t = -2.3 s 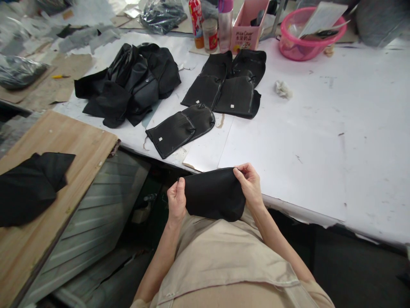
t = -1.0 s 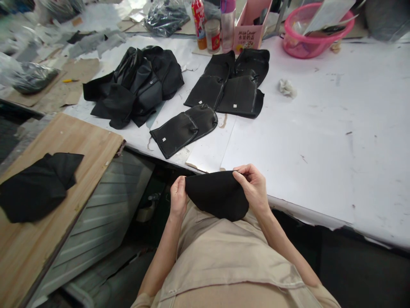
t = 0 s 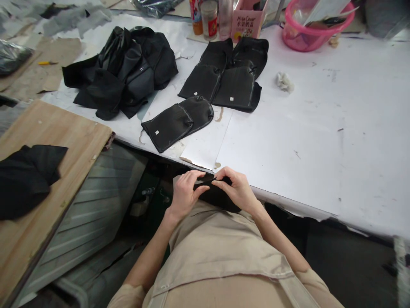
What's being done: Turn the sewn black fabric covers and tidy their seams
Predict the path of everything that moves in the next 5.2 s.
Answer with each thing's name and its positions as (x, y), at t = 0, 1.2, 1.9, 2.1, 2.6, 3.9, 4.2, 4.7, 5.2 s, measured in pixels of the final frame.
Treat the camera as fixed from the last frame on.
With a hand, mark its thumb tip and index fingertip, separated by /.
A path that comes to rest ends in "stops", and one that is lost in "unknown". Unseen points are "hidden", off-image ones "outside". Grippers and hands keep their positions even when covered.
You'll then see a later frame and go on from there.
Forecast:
left hand: (210, 187)/(205, 179) (211, 179)/(209, 185) (216, 182)/(214, 187) (217, 183)/(215, 187) (216, 182)/(215, 185) (221, 186)/(215, 189) (223, 192)/(216, 187) (218, 193)/(215, 183) (215, 194)/(212, 184)
right hand: (214, 182)/(218, 184) (217, 186)/(216, 189) (220, 183)/(220, 175) (221, 184)/(221, 175) (219, 191)/(218, 181) (221, 184)/(224, 186) (222, 182)/(225, 185) (227, 178)/(230, 181) (229, 178)/(231, 180)

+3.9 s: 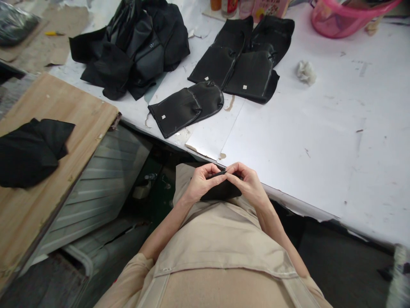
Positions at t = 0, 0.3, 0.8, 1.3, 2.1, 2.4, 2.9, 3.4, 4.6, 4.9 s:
black fabric cover: (219, 188) (218, 188) (221, 186) (221, 185) (213, 182) (213, 181) (213, 181) (213, 181) (212, 180) (217, 177)
left hand: (226, 176)/(219, 178) (227, 182)/(220, 177) (221, 183)/(219, 173) (219, 184)/(216, 174) (210, 167)/(202, 173) (207, 166)/(200, 173) (206, 165)/(200, 173) (202, 163)/(194, 171) (198, 162)/(191, 160) (206, 173)/(202, 161)
right hand: (226, 174)/(228, 177) (227, 172)/(230, 175) (233, 169)/(235, 172) (234, 169)/(236, 171) (229, 176)/(232, 178) (230, 173)/(237, 178) (229, 171)/(237, 176) (234, 169)/(240, 173) (234, 167)/(239, 173) (229, 168)/(236, 173)

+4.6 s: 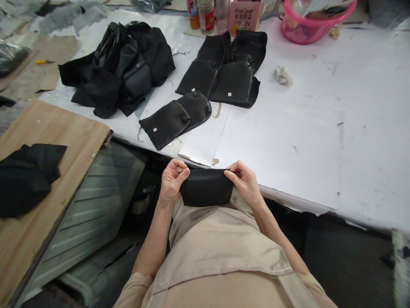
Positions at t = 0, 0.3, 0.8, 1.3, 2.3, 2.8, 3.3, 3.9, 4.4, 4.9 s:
black fabric cover: (206, 187) (211, 183) (210, 188) (212, 189) (210, 192) (213, 192) stops
left hand: (191, 170)/(184, 169) (199, 180)/(195, 169) (218, 183)/(210, 182) (218, 183)/(213, 182) (217, 174)/(214, 178) (217, 177)/(213, 180) (217, 179)/(215, 182) (218, 179)/(215, 183) stops
right hand: (225, 171)/(232, 177) (221, 173)/(229, 177) (218, 186)/(219, 182) (222, 183)/(223, 175) (222, 182)/(224, 182) (218, 177)/(221, 171) (221, 178)/(223, 171) (221, 178)/(223, 173) (220, 187)/(224, 182) (221, 186)/(229, 187)

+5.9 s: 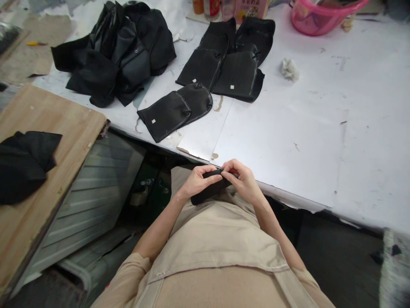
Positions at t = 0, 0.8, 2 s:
black fabric cover: (211, 187) (208, 186) (203, 182)
left hand: (222, 178)/(218, 180) (210, 174)/(198, 182) (183, 161)/(177, 171)

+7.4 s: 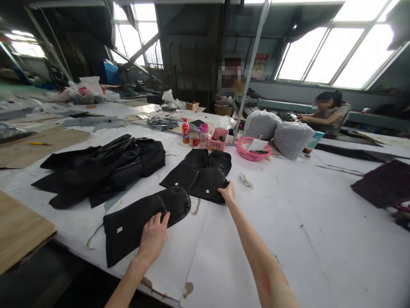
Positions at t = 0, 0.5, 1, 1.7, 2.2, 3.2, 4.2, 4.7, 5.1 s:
black fabric cover with white sticker: (136, 225) (144, 234) (177, 250) (140, 232) (150, 258) outside outside outside outside
black fabric cover with white sticker: (176, 204) (183, 213) (219, 249) (194, 246) (199, 249) stops
stack of black fabric covers: (218, 189) (231, 204) (263, 235) (261, 241) stops
left hand: (160, 228)/(167, 215) (166, 240)/(176, 229) (194, 283)/(199, 276) (105, 255)/(103, 257) unknown

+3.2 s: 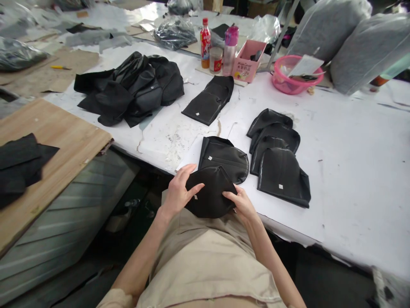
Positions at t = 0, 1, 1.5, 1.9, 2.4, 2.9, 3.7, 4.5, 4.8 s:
black fabric cover with white sticker: (210, 192) (211, 199) (211, 197) (211, 203) (210, 202) (210, 203) (209, 201) (201, 189) (201, 190)
left hand: (203, 185)/(200, 168) (198, 194)/(198, 185) (197, 200)/(198, 203) (187, 183)/(185, 179) (190, 185)/(192, 187) (187, 186)/(190, 189) (184, 177)/(186, 183) (175, 175)/(177, 184) (174, 179)/(179, 182)
right hand: (223, 193)/(221, 188) (226, 198)/(223, 194) (230, 192)/(228, 188) (228, 191)/(227, 187) (233, 185)/(239, 175) (237, 181)/(236, 180) (231, 178)/(233, 181) (230, 172)/(231, 177) (231, 173)/(233, 179)

